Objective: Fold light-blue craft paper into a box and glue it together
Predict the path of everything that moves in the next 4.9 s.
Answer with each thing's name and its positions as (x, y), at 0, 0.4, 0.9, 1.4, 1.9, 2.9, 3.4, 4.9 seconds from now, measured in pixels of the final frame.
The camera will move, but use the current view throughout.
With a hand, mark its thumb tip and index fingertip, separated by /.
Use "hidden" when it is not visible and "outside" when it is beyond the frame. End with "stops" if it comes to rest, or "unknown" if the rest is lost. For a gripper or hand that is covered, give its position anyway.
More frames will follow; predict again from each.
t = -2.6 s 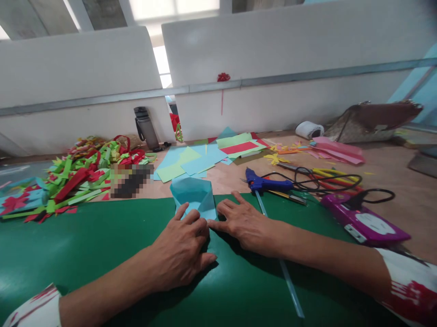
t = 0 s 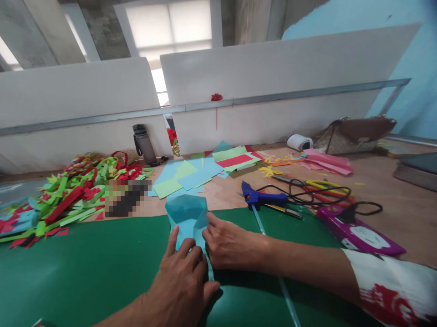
light-blue folded paper box: (187, 221) (188, 216) (189, 211) (200, 212) (202, 219) (198, 222) (198, 222) (199, 228)
left hand: (220, 283)/(211, 273) (167, 214)/(183, 208) (191, 218)/(192, 226) (197, 213)/(203, 211) (196, 222)/(201, 219) (208, 228)/(206, 225) (211, 222)/(209, 226) (216, 229)/(210, 229)
right hand: (209, 248)/(220, 253) (212, 227)/(216, 228) (229, 213)/(234, 219) (221, 225)/(216, 216) (222, 218)/(217, 223) (215, 225)/(214, 229) (215, 222)/(218, 229) (218, 226)/(224, 231)

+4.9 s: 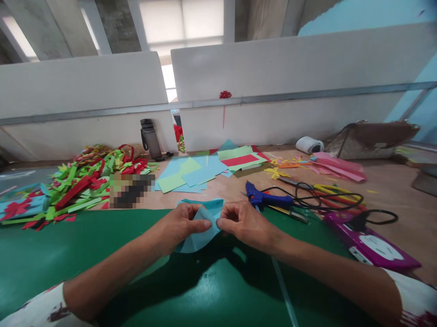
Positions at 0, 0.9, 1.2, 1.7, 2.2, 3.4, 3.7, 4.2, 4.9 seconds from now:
light-blue folded paper box: (201, 224) (199, 227) (200, 228) (202, 227) (202, 227) (204, 225) (205, 225) (210, 233) (209, 241)
left hand: (218, 226)/(212, 225) (216, 226)/(212, 225) (217, 226)/(214, 227) (217, 239)/(211, 224) (220, 235)/(212, 221) (224, 233)/(220, 233) (222, 224)/(221, 231) (213, 218)/(216, 205) (211, 216)/(213, 222)
right hand: (221, 224)/(226, 229) (220, 234)/(220, 233) (220, 232)/(223, 235) (220, 229)/(222, 236) (222, 231)/(216, 225) (225, 230)/(212, 198) (223, 226)/(215, 193) (225, 216)/(217, 188) (220, 218)/(221, 225)

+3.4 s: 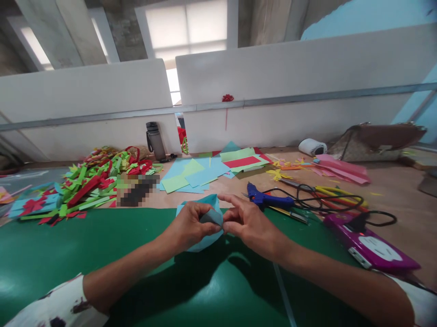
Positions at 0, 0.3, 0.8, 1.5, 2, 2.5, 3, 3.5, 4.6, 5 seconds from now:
light-blue folded paper box: (206, 223) (207, 223) (211, 230) (211, 237) (209, 237) (200, 224) (202, 209) (211, 210) (203, 214) (194, 217)
left hand: (224, 230)/(221, 231) (223, 221)/(222, 228) (215, 216)/(217, 204) (212, 214)/(214, 219) (208, 213)/(210, 220) (201, 200)/(201, 194) (199, 208)/(203, 213) (207, 209)/(207, 211) (199, 224)/(198, 228) (200, 228)/(195, 226)
right hand: (226, 228)/(214, 197) (224, 223)/(217, 192) (226, 214)/(218, 187) (221, 215)/(222, 222) (222, 213)/(224, 223) (223, 214)/(224, 220) (223, 207)/(220, 207) (219, 220)/(219, 213) (219, 234)/(218, 238) (265, 199)/(262, 194)

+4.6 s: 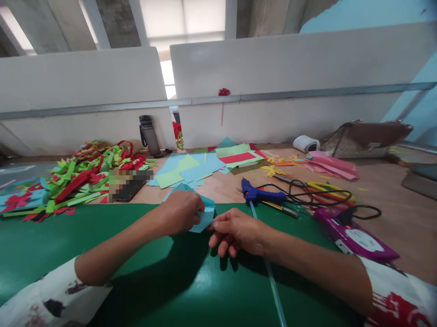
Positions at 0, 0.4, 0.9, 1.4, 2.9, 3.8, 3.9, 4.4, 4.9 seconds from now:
light-blue folded paper box: (197, 209) (187, 212) stops
blue hot glue gun: (256, 193) (250, 191) (246, 188) (234, 197) (230, 212) stops
right hand: (212, 229)/(211, 233) (258, 195)/(256, 189) (252, 196)/(250, 188) (243, 217)/(242, 227) (240, 232)/(249, 232) (241, 233)/(250, 232) (240, 234)/(250, 234) (240, 235)/(247, 233) (240, 235)/(245, 234)

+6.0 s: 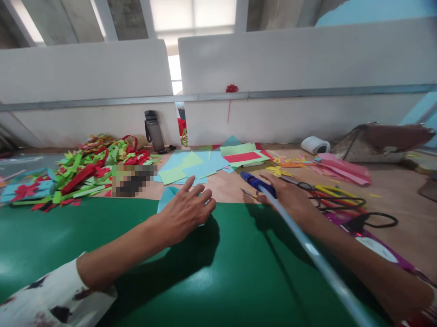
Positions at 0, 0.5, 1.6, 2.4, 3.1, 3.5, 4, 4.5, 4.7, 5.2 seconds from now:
light-blue folded paper box: (179, 202) (182, 206) (192, 205) (196, 207) (192, 202) stops
blue hot glue gun: (258, 185) (256, 193) (262, 197) stops
left hand: (206, 210)/(210, 203) (206, 246)/(203, 231) (187, 213)/(195, 201) (189, 207)/(201, 204) (210, 244)/(202, 235) (217, 246)/(208, 226) (216, 247)/(207, 231) (219, 245)/(212, 224) (218, 243)/(209, 227) (209, 249)/(199, 241)
right hand: (257, 192)/(257, 178) (275, 196)/(260, 186) (211, 213)/(214, 215) (210, 211)/(216, 214) (211, 214)/(217, 215) (210, 217)/(215, 214) (211, 218)/(212, 209) (215, 216)/(214, 209) (215, 216)/(213, 209) (219, 213)/(218, 213)

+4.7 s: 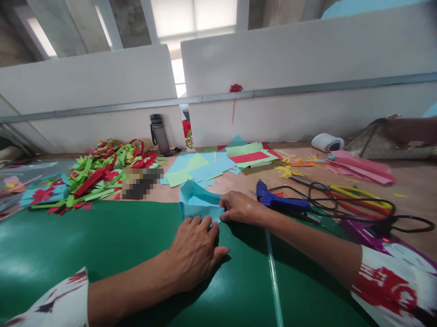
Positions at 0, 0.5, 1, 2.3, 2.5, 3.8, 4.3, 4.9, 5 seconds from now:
light-blue folded paper box: (201, 203) (202, 204) (202, 204) (211, 204) (208, 189) (218, 209) (218, 213) (211, 221) (211, 222)
left hand: (228, 248)/(218, 231) (218, 254)/(208, 246) (191, 210)/(182, 183) (191, 201)/(195, 193) (191, 199)/(191, 190) (212, 243)/(221, 235) (191, 194)/(189, 182) (205, 196)/(213, 195) (205, 195)/(212, 200)
right hand: (223, 219)/(221, 212) (227, 217)/(226, 217) (229, 217)/(232, 218) (246, 193)/(242, 199) (243, 187)/(240, 179) (232, 230)/(229, 231) (236, 232)/(236, 239) (232, 244)/(231, 251) (230, 244)/(227, 250)

